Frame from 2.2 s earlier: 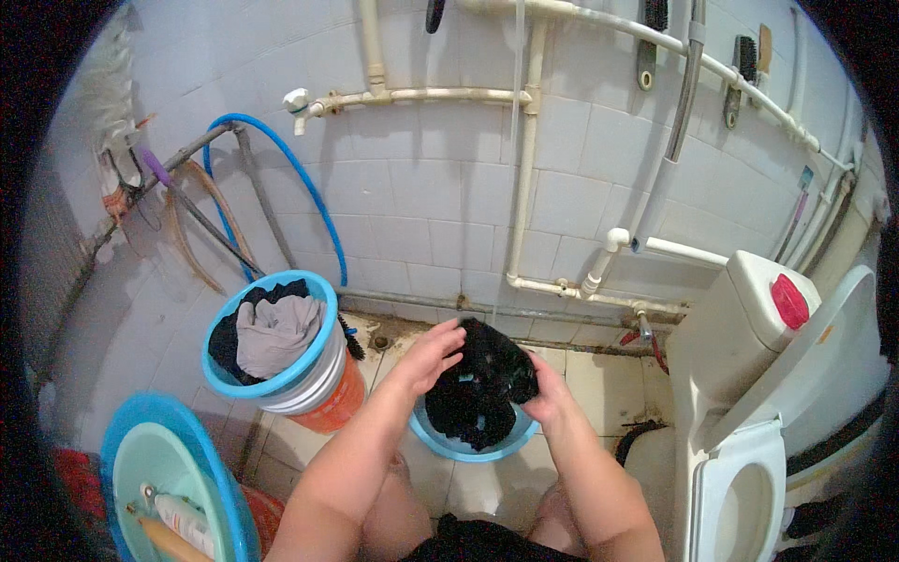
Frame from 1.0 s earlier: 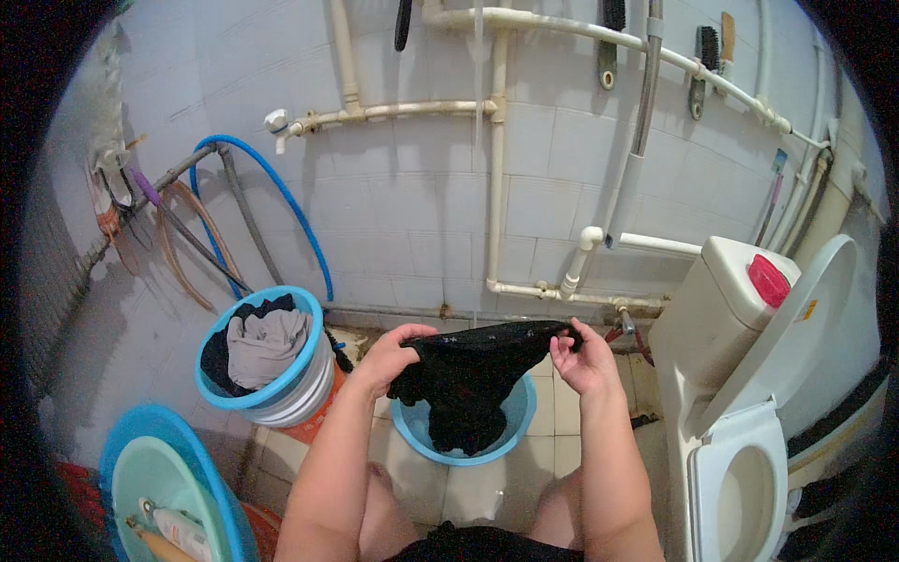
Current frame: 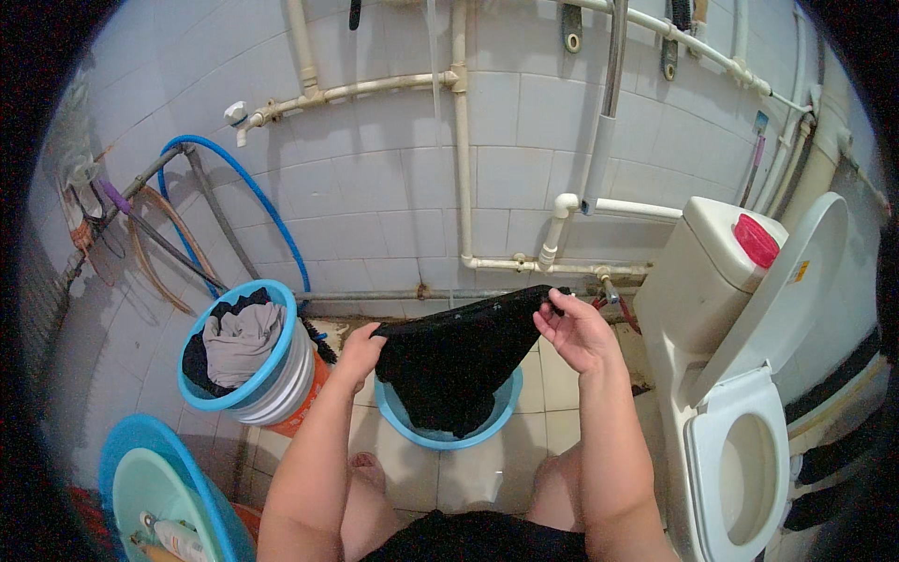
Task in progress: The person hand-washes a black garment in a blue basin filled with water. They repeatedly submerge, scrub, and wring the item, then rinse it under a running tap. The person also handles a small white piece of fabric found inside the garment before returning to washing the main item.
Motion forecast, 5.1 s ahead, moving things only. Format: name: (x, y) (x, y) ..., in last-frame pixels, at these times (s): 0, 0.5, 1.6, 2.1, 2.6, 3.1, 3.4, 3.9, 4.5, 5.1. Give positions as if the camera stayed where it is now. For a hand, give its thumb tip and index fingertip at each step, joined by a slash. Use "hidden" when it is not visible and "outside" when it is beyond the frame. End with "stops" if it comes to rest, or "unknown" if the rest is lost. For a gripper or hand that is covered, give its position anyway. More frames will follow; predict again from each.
black garment with white lace trim: (452, 358) (450, 359) (440, 395) (470, 367) (485, 357) (483, 338) (487, 339) (471, 332) (441, 336) (426, 311)
left hand: (383, 338)/(388, 328) (380, 313)/(389, 312) (437, 346)/(443, 333) (447, 355)/(445, 341) (437, 320)/(442, 321) (439, 292)/(438, 293) (464, 333)/(460, 311) (442, 323)/(438, 319) (415, 300)/(411, 284) (407, 274)/(416, 274)
right hand: (555, 294)/(555, 294) (555, 302)/(558, 292) (443, 369)/(450, 329) (493, 308)/(493, 297) (520, 300)/(519, 297) (526, 297)/(527, 295) (518, 292)/(518, 291) (492, 270)/(490, 272) (513, 243)/(509, 248) (486, 252)/(477, 255)

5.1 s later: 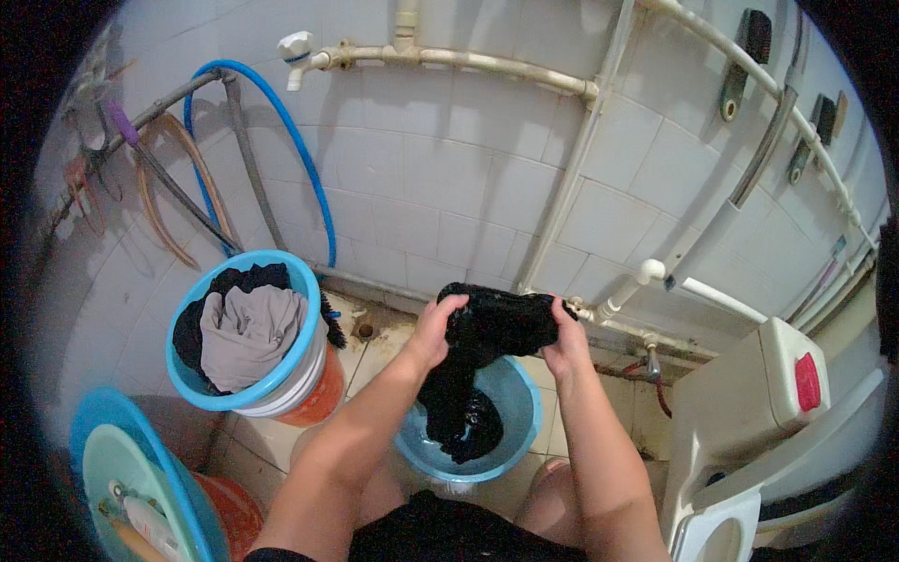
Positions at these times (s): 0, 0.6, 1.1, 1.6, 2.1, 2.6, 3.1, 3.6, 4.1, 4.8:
black garment with white lace trim: (475, 344) (490, 367) (496, 380) (502, 377) (509, 376) (502, 368) (497, 367) (503, 351) (511, 387) (547, 316)
left hand: (465, 299)/(474, 298) (501, 321)/(498, 318) (502, 365)/(502, 339) (474, 335)/(474, 321) (475, 369)/(489, 340) (428, 333)/(424, 331) (399, 334)/(403, 311) (464, 273)/(469, 244) (542, 356)/(536, 309) (553, 298)/(545, 254)
right hand: (558, 297)/(546, 295) (533, 316)/(528, 311) (532, 339)/(546, 331) (567, 327)/(579, 318) (598, 319)/(602, 309) (621, 314)/(632, 306) (632, 316)/(636, 311) (605, 305)/(613, 300) (538, 339)/(548, 298) (512, 404)/(517, 344)

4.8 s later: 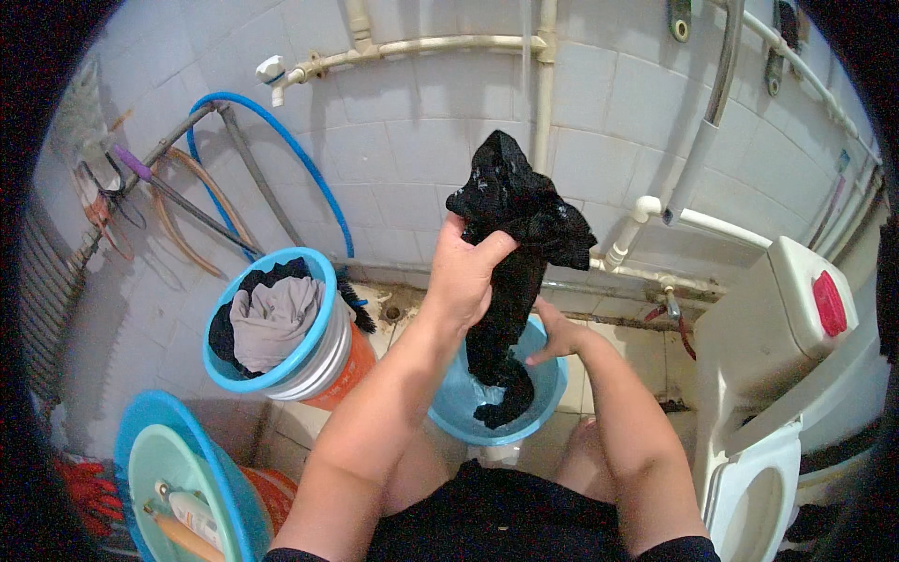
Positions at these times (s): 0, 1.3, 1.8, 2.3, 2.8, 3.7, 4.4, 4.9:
black garment with white lace trim: (514, 253) (502, 319) (498, 300) (505, 348) (497, 311) (522, 335) (511, 336) (492, 340)
left hand: (515, 234)/(503, 197) (507, 284)/(509, 258) (482, 264)/(482, 228) (519, 325)/(506, 267) (491, 275)/(495, 243) (503, 351)/(500, 334) (489, 327)/(491, 326) (463, 271)/(484, 278)
right hand: (526, 360)/(525, 301) (530, 291)/(530, 240) (529, 309)/(525, 296) (527, 288)/(520, 270) (508, 328)/(517, 291) (562, 272)/(556, 267) (560, 273)/(555, 276) (525, 315)/(533, 285)

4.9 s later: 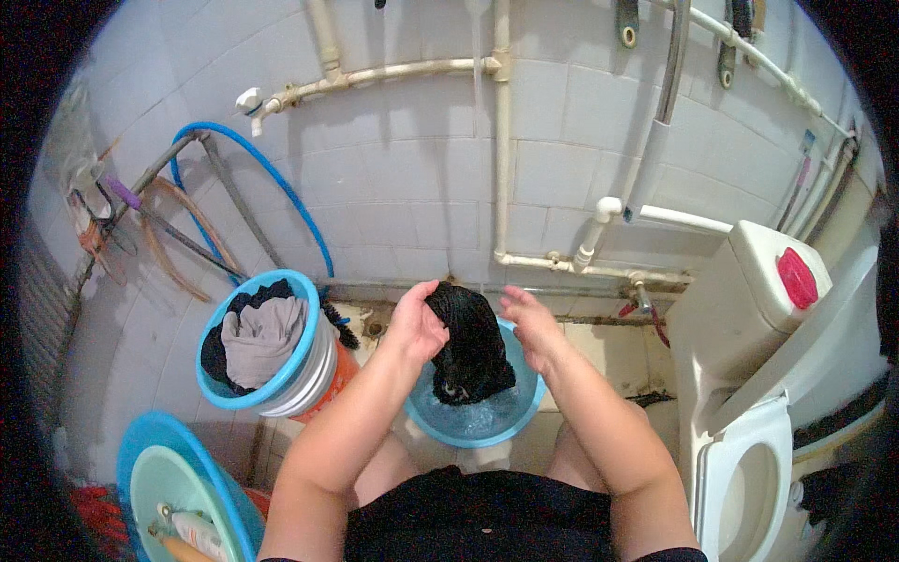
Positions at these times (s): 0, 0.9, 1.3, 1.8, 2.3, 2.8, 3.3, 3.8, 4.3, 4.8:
black garment with white lace trim: (468, 344) (478, 351) (483, 356) (487, 360) (473, 374) (488, 374) (491, 372) (471, 378) (493, 369) (476, 353)
left hand: (436, 281)/(456, 286) (480, 325)/(466, 307) (483, 344)/(484, 314) (490, 345)/(486, 317) (453, 271)/(452, 248) unknown
right hand: (498, 319)/(504, 290) (508, 306)/(496, 312) (510, 308)/(501, 310) (492, 320)/(496, 315) (492, 329)/(495, 327) (502, 320)/(506, 320) (506, 318)/(509, 317) (488, 323)/(492, 322) (509, 311)/(508, 309) (512, 307)/(508, 315)

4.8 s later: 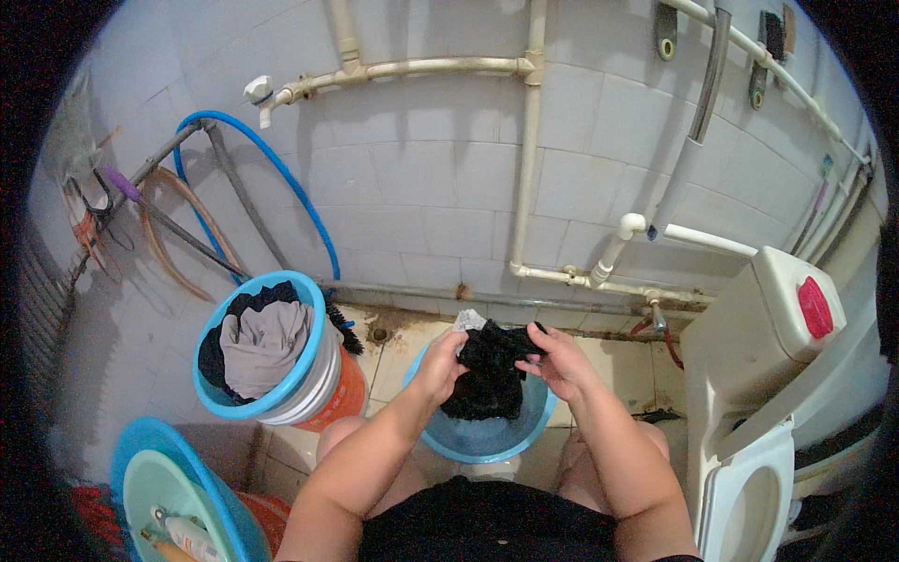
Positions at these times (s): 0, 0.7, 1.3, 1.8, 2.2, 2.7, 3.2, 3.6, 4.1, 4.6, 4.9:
black garment with white lace trim: (490, 370) (476, 375) (468, 387) (489, 386) (496, 381) (504, 373) (515, 371) (517, 375) (516, 385) stops
left hand: (465, 335)/(476, 328) (446, 320)/(468, 322) (461, 327)/(478, 334) (488, 361)/(489, 345) (478, 370)/(481, 348) (469, 399)/(458, 376) (501, 428)/(486, 387) (471, 449)/(465, 433) (416, 492)/(408, 480) (395, 382)/(387, 377) (429, 397)/(424, 392)
right hand: (531, 323)/(525, 331) (515, 348)/(515, 330) (486, 375)/(488, 357) (512, 337)/(504, 345) (522, 331)/(515, 337) (541, 315)/(534, 317) (555, 308)/(547, 311) (550, 315)/(546, 316) (545, 310)/(539, 314) (540, 314)/(536, 318) (542, 317)/(538, 321)

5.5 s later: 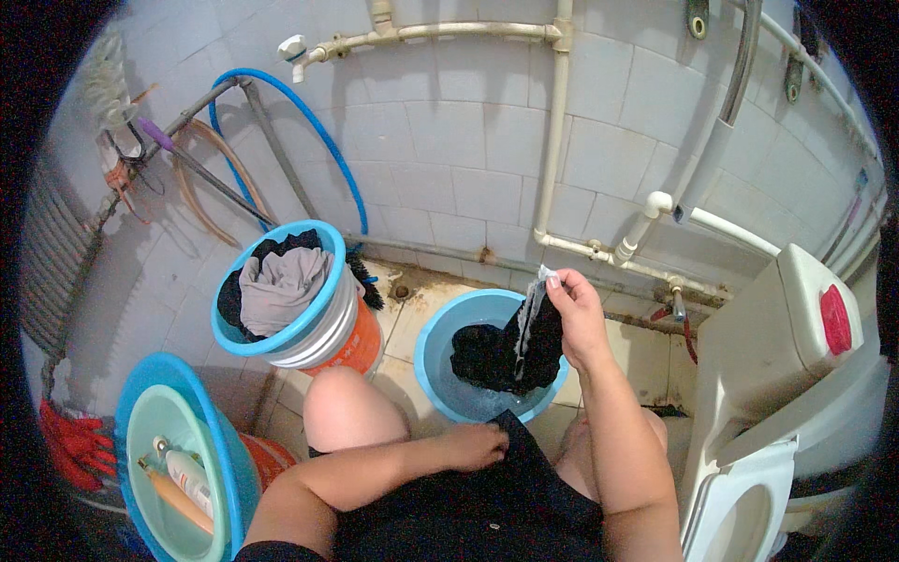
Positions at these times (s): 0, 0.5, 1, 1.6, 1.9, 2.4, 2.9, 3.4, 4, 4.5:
black garment with white lace trim: (515, 348) (519, 350) (529, 343) (503, 321) (488, 336) (482, 347) (491, 346) (482, 313) (488, 313) (493, 317)
left hand: (500, 456)/(498, 448) (478, 486)/(489, 479) (509, 365)/(497, 355) (437, 262)/(456, 267) (465, 292)/(480, 279) (469, 311)/(496, 288) (495, 331)/(496, 306) (402, 241)/(412, 246) (397, 238)/(404, 245) (411, 255)/(417, 258)
right hand: (549, 278)/(543, 283) (556, 279)/(553, 282) (559, 278)/(555, 283) (578, 281)/(585, 271) (521, 315)/(521, 306) (492, 323)/(493, 308) (510, 317)/(515, 312) (571, 318)/(574, 289) (595, 302)/(600, 295) (609, 274)/(600, 281)

